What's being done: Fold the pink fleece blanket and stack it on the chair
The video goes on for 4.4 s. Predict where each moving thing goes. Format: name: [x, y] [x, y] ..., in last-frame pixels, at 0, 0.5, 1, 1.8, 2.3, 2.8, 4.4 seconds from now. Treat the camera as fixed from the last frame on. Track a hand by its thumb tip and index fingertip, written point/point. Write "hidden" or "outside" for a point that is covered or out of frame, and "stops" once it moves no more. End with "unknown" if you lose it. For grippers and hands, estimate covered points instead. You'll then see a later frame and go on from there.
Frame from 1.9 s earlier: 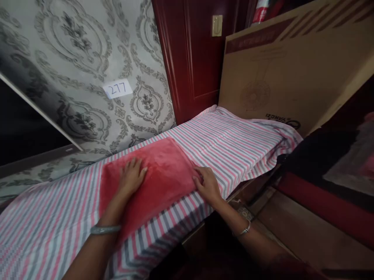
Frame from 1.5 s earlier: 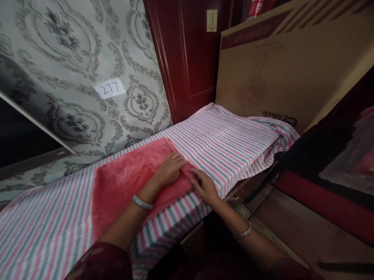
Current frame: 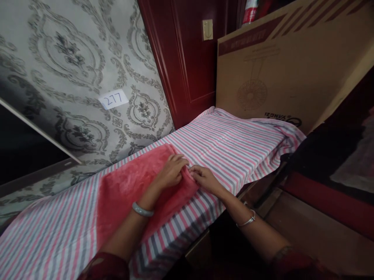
left hand: [178, 173]/[190, 168] [179, 171]/[182, 170] [172, 164]/[173, 166] [169, 159]/[171, 161] [169, 151]/[170, 150] [175, 151]/[174, 148] [169, 145]/[168, 146]
right hand: [191, 174]/[188, 176] [187, 182]/[188, 184] [189, 183]/[189, 182] [189, 183]/[191, 185] [191, 185]/[189, 179] [193, 182]/[189, 181] [192, 181]/[190, 184]

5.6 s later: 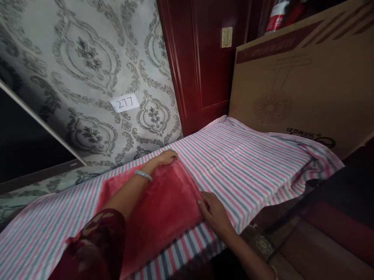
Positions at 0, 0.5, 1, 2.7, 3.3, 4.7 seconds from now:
left hand: [171, 158]/[178, 161] [174, 157]/[177, 159] [173, 159]/[181, 162] [179, 160]/[179, 161] [173, 153]/[175, 149] [175, 171]/[182, 170]
right hand: [199, 199]/[195, 199] [199, 199]/[194, 200] [200, 198]/[200, 189] [194, 193]/[194, 200] [196, 193]/[196, 200] [195, 198]/[193, 194]

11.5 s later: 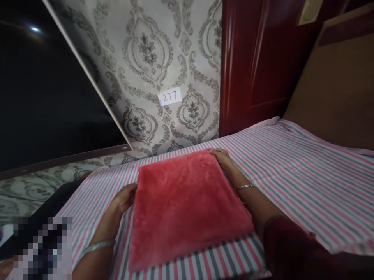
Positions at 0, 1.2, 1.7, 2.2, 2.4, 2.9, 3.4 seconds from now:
left hand: [145, 184]/[142, 183] [144, 217]/[138, 215] [136, 233]/[138, 232] [145, 246]/[143, 239] [145, 256]/[132, 233] [142, 255]/[150, 230] [141, 251]/[148, 230]
right hand: [209, 151]/[212, 154] [223, 176]/[223, 173] [237, 195]/[232, 185] [240, 205]/[238, 189] [242, 220]/[242, 194] [251, 224]/[232, 201] [250, 222]/[234, 199]

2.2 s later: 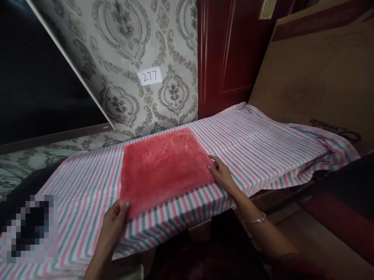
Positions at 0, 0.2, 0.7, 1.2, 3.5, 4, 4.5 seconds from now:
pink fleece blanket: [164, 166] [164, 165] [164, 164] [163, 163] hidden [157, 170] [159, 172]
left hand: [133, 201]/[131, 200] [134, 208]/[121, 196] [131, 212]/[137, 193] [130, 209]/[135, 193] unknown
right hand: [208, 165]/[208, 156] [208, 173]/[210, 157] [215, 176]/[203, 163] [215, 175]/[204, 161] unknown

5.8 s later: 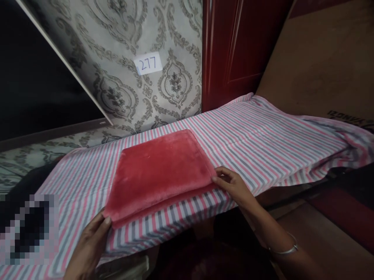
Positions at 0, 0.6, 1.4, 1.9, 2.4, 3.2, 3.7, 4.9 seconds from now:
left hand: [112, 215]/[114, 209] [110, 205]/[110, 209] [117, 192]/[114, 190] [118, 165]/[118, 158] [117, 166]/[110, 159] [128, 151]/[127, 147] [121, 146]/[122, 147] [118, 222]/[118, 210]
right hand: [212, 177]/[215, 176] [211, 174]/[213, 174] [209, 168]/[214, 172] [195, 147]/[194, 141] [192, 138]/[192, 139] [182, 131]/[188, 134] [187, 132]/[189, 137] [212, 179]/[216, 176]

